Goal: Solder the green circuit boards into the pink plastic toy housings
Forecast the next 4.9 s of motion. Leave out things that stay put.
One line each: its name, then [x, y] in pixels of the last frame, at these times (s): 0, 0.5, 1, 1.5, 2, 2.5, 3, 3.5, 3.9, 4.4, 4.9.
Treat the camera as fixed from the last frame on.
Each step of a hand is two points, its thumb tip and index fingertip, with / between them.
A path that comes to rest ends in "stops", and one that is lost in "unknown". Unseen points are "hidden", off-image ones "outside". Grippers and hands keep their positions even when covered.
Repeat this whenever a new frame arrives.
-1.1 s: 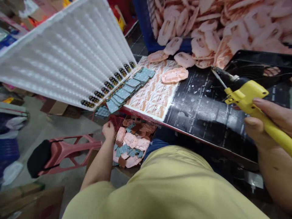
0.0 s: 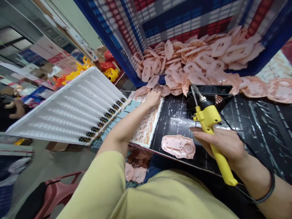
yellow soldering gun: [211, 129] [210, 123] [215, 121] [211, 124] [193, 134] [187, 136] [190, 135] [190, 138] [195, 135] [196, 132] [196, 129]
pink plastic toy housing: [163, 91] [165, 110] [163, 129] stops
pink plastic toy housing: [142, 91] [142, 91] [141, 92] [155, 113] [155, 113] [161, 118] [164, 115] stops
pink plastic toy housing: [153, 82] [153, 82] [153, 82] [164, 96] [147, 102] [153, 106] [161, 103] stops
green circuit board: [135, 105] [135, 105] [135, 105] [135, 105] [135, 105] [135, 105] [135, 105] [135, 105] [135, 105] [120, 93] [110, 93]
left hand: [160, 99]/[163, 88] [160, 106]/[165, 100] [155, 90]/[151, 78] [161, 98]/[160, 99] [150, 93]/[152, 92] [162, 118]/[160, 106] [165, 113]/[167, 103] [122, 109]/[126, 106] [131, 108]/[129, 107] [118, 97]/[116, 99] [111, 95]/[108, 102]
right hand: [199, 138]/[193, 135] [197, 135]/[193, 131] [201, 133]/[196, 126] [199, 133]/[193, 128] [185, 155]/[182, 141] [183, 153]/[179, 142] [187, 152]/[180, 141] [187, 153]/[179, 145] [190, 145]/[185, 141] [190, 142]/[185, 138] [190, 139]/[185, 135]

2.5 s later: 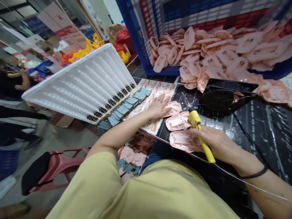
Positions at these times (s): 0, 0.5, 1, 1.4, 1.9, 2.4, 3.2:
yellow soldering gun: [198, 129] [202, 128] [202, 131] [207, 129] [207, 127] [208, 124] [223, 133]
pink plastic toy housing: [164, 96] [172, 94] stops
green circuit board: [145, 92] [145, 92] [145, 92] [145, 92] [132, 78] [123, 75] [196, 132]
left hand: [172, 109]/[170, 97] [175, 105]/[178, 96] [131, 94]/[136, 93] [140, 95]/[138, 94] [129, 81]/[127, 83] [123, 78]/[119, 84] [181, 126]/[184, 118]
right hand: [192, 144]/[188, 133] [195, 144]/[190, 133] [195, 145]/[189, 136] [199, 138]/[195, 133] [199, 135]/[195, 130] [199, 133]/[195, 128] [202, 140]/[203, 141]

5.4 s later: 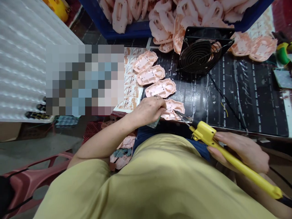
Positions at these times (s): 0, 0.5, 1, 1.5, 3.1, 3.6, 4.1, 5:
yellow soldering gun: [217, 143] [213, 144] [220, 139] [221, 136] hidden [192, 109] [193, 110] [197, 93]
green circuit board: [154, 122] [154, 123] [154, 123] [154, 120] [160, 125] [160, 126] [158, 122] [158, 122]
green circuit board: [110, 67] [110, 67] [110, 67] [110, 67] [110, 67] [110, 67] [110, 67] [143, 83]
left hand: [164, 108]/[163, 110] [164, 109]/[164, 109] [164, 108]/[163, 110] [164, 106]/[164, 107] [169, 108]/[168, 109] [174, 110]/[169, 108] [93, 64]/[97, 65] [130, 67]/[127, 74]
right hand: [209, 143]/[217, 133] [202, 143]/[204, 142] [211, 141]/[215, 133] [209, 137]/[217, 134] unknown

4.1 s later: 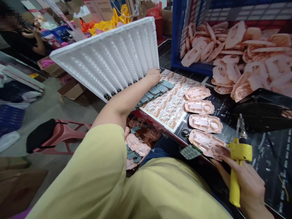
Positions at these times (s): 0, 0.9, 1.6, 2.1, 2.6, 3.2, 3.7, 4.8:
yellow soldering gun: [238, 161] [262, 152] [252, 157] [255, 131] [227, 123] [291, 191] [264, 178] [271, 171]
pink plastic toy housing: [205, 123] [205, 123] [205, 123] [205, 123] [208, 123] [211, 128] stops
green circuit board: [167, 85] [203, 114] [215, 149] [191, 133] [179, 120] hidden hidden hidden
left hand: [158, 78]/[159, 79] [199, 98]/[191, 101] [206, 134]/[206, 134] [203, 120]/[191, 119] [204, 122]/[202, 121] [207, 124]/[206, 125] [207, 125]/[205, 125] [209, 122]/[206, 123]
right hand: [217, 160]/[222, 153] [222, 154]/[237, 150] [220, 154]/[229, 155] [230, 139]/[232, 132] [212, 129]/[217, 122] [263, 179]/outside [242, 170]/[252, 170] [250, 165]/[263, 167]

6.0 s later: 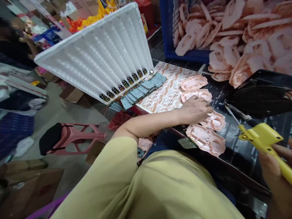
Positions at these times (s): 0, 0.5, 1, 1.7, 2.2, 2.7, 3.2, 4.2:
yellow soldering gun: hidden hidden [252, 118] [221, 92] [235, 102] [230, 115] [229, 113] [226, 100]
pink plastic toy housing: [197, 96] [197, 96] [197, 96] [196, 96] [199, 94] [199, 94] [199, 94] [206, 103]
green circuit board: [159, 78] [159, 78] [159, 78] [158, 74] [200, 102] [199, 116] [196, 114] hidden
left hand: [206, 113]/[205, 112] [151, 79]/[152, 74] [146, 76]/[147, 76] [160, 60]/[159, 62] [188, 90]/[193, 78] [191, 114]/[193, 114] [199, 101]/[193, 102] [199, 100]/[200, 101]

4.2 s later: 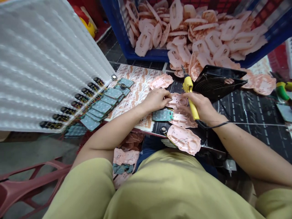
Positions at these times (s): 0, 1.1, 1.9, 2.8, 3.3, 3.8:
yellow soldering gun: [190, 96] [215, 120] [222, 117] [228, 112] [248, 119] [270, 127]
left hand: [169, 99]/[171, 100] [172, 100]/[171, 101] [171, 98]/[172, 97] [171, 97]/[171, 98] [171, 97]/[172, 95] [165, 106]/[171, 89]
right hand: [180, 106]/[181, 100] [205, 121]/[208, 119] [211, 114]/[214, 109] [213, 112]/[216, 108] unknown

